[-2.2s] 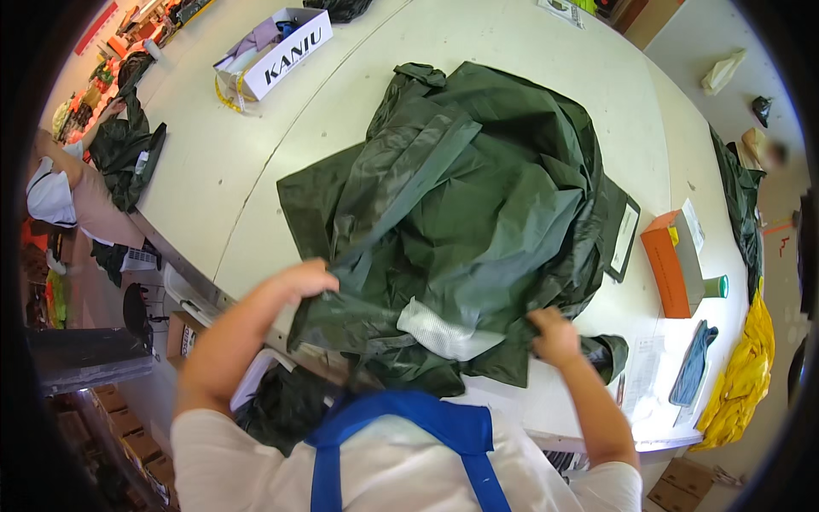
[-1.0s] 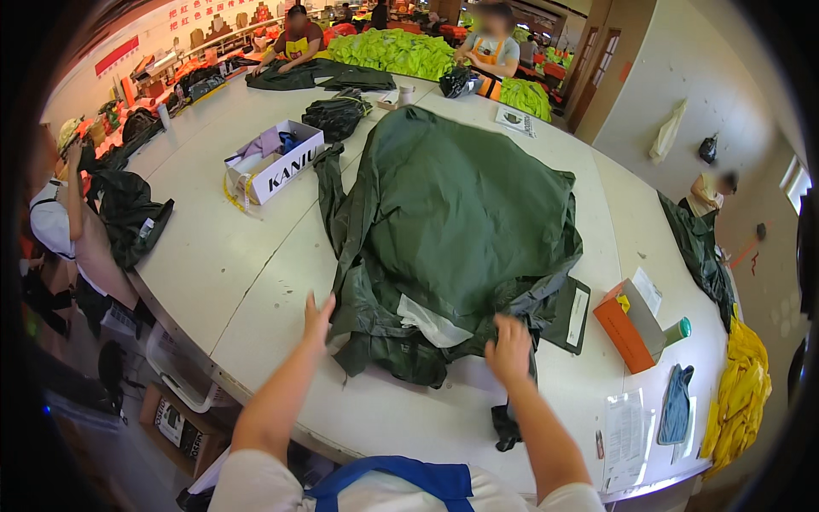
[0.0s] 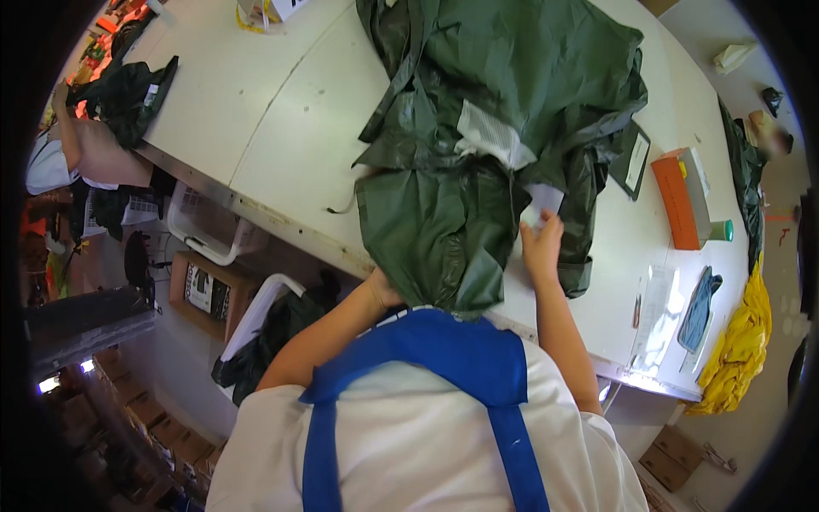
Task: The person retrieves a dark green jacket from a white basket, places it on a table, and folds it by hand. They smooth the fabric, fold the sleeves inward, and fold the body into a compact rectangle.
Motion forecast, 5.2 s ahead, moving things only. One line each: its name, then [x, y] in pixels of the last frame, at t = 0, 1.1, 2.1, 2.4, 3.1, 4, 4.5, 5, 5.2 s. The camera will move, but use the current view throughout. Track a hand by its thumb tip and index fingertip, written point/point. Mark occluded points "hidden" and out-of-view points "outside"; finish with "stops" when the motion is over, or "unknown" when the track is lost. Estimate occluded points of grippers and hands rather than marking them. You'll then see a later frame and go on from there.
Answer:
dark green hooded jacket: [493, 115] [483, 143] [249, 361] [249, 361] hidden hidden hidden hidden hidden
large bundle of dark green jackets: [269, 346] [269, 346] [269, 346] [269, 346] [292, 367] [264, 404] [275, 415] [277, 404] [273, 415]
white plastic laundry basket: [262, 333] [262, 333] [262, 333] [262, 333] [262, 333] [262, 333] [264, 368] [293, 366] [260, 373]
left hand: [407, 230]/[440, 227] [435, 289]/[424, 268] [371, 387]/[348, 387] [343, 401]/[322, 415] [298, 385]/[290, 384] [251, 399]/[254, 398] [285, 403]/[286, 402] [340, 390]/[349, 391] [330, 402]/[331, 400]
right hand: [519, 225]/[535, 212] [539, 268]/[531, 252] [217, 410]/[212, 397] [205, 428]/[205, 424] [258, 323]/[255, 328] [245, 382]/[245, 377] [306, 396]/[302, 400] [227, 390]/[229, 392] [262, 409]/[258, 412]

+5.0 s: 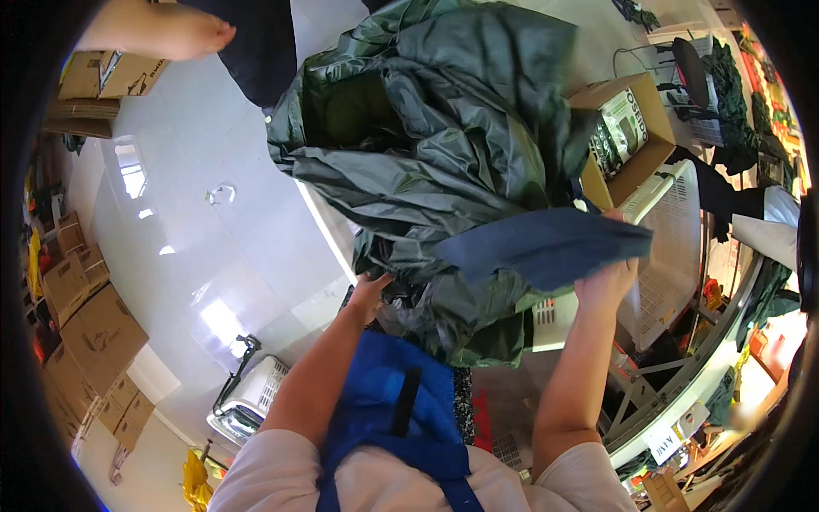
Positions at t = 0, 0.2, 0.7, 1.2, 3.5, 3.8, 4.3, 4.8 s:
large bundle of dark green jackets: [429, 160] [423, 161] [405, 185] [389, 207] [364, 209] [329, 328] hidden hidden
white plastic laundry basket: [473, 243] [507, 194] [470, 168] [462, 161] [309, 178] stops
left hand: [388, 275]/[372, 267] [382, 268]/[378, 253] [425, 271]/[432, 248] [411, 238]/[406, 247] unknown
right hand: [595, 227]/[587, 222] [499, 266]/[499, 249] [423, 284]/[418, 268] [504, 180]/[503, 161] [430, 186]/[439, 174] [421, 314]/[425, 258] unknown

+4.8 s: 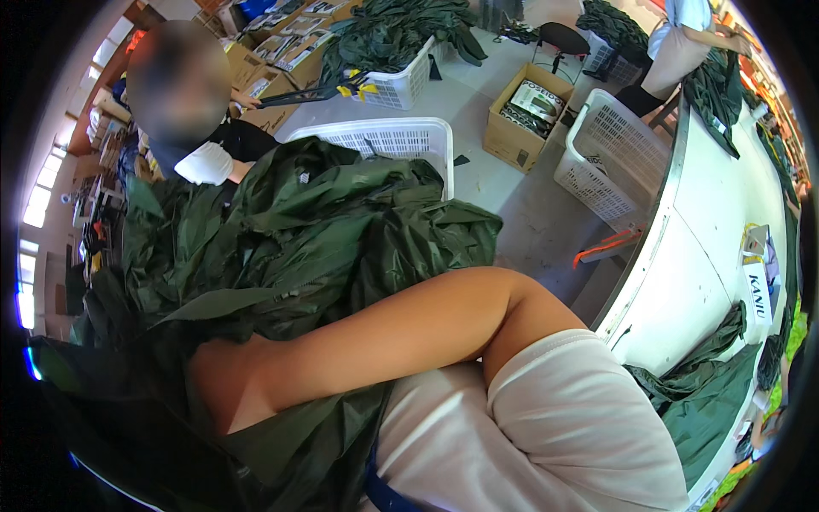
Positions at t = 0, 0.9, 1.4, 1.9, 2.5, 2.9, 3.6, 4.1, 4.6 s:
large bundle of dark green jackets: [256, 294] [263, 350] [253, 321] [399, 112] [665, 132] [687, 214] stops
small bundle of dark green garments: hidden [279, 149] [279, 149] [279, 149] [279, 149] [279, 149] [279, 149] [234, 59] [325, 39]
right hand: [223, 423]/[226, 396] [271, 477]/[231, 438] [253, 443]/[208, 375] [366, 37]/outside unknown

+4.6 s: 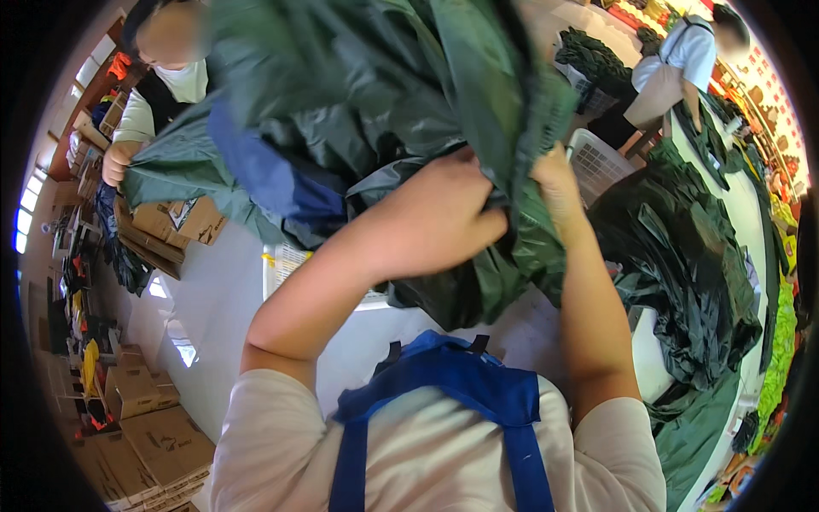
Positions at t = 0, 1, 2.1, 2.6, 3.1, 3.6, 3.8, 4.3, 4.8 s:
dark green hooded jacket: [691, 435] [691, 435] [691, 435] [691, 435] [691, 435] [691, 435] [691, 435] [691, 435] [600, 492]
large bundle of dark green jackets: [678, 262] [678, 262] [706, 315] [697, 322] stops
left hand: [507, 216]/[510, 180] [514, 244]/[513, 200] [687, 307]/[703, 311] [640, 415]/[666, 415] [587, 460]/[610, 446] [554, 493]/[578, 484] [551, 507]/[574, 500] [554, 464]/[575, 466] [557, 469]/[561, 465]

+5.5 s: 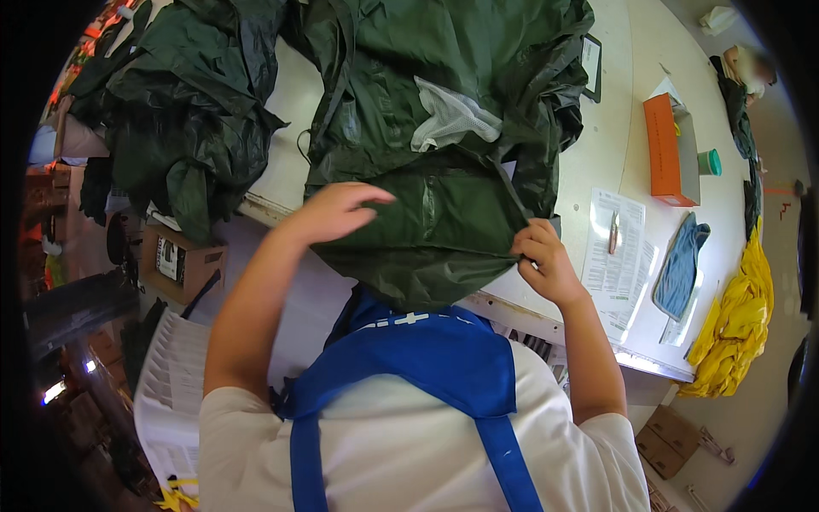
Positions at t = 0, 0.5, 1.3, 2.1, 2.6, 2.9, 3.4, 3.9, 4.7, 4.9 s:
dark green hooded jacket: [435, 115] [432, 120] [434, 131] [440, 134] [445, 122] [447, 114] [442, 114] [442, 116] [438, 107] [442, 109]
left hand: [367, 225]/[386, 215] [417, 322]/[429, 317] [339, 254]/[332, 241] [331, 222]/[316, 200] [375, 238]/[371, 208] [447, 225]/[439, 188] [433, 246]/[430, 192] [427, 237]/[438, 203] [422, 259]/[426, 235] [417, 254]/[426, 234]
right hand: [523, 260]/[517, 247] [657, 156]/[644, 135] [540, 197]/[538, 193] [437, 291]/[432, 270] [415, 193]/[410, 164] [485, 177]/[492, 156] [492, 220]/[498, 202] [453, 241]/[441, 210] [445, 198]/[451, 180] [463, 177]/[464, 155]

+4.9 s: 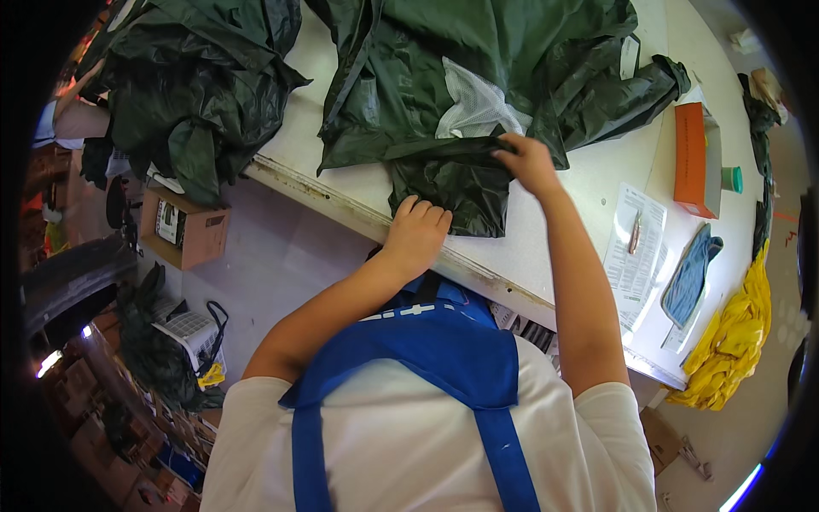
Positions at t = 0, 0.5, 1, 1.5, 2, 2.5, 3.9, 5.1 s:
dark green hooded jacket: [473, 83] [472, 76] [468, 75] [474, 67] [475, 71] [477, 84] [487, 122] [502, 126]
left hand: [439, 232]/[451, 211] [448, 191]/[444, 176] [447, 170]/[448, 156] [443, 147]/[435, 143] [427, 176]/[429, 156] [418, 189]/[424, 174] [491, 242]/[486, 236] [407, 157]/[385, 155]
right hand: [496, 156]/[499, 134] [467, 202]/[467, 191] [473, 180]/[479, 170] [484, 177]/[481, 160] [483, 193]/[486, 177] [484, 204]/[490, 193] [510, 253]/[515, 247] [558, 204]/[553, 180]

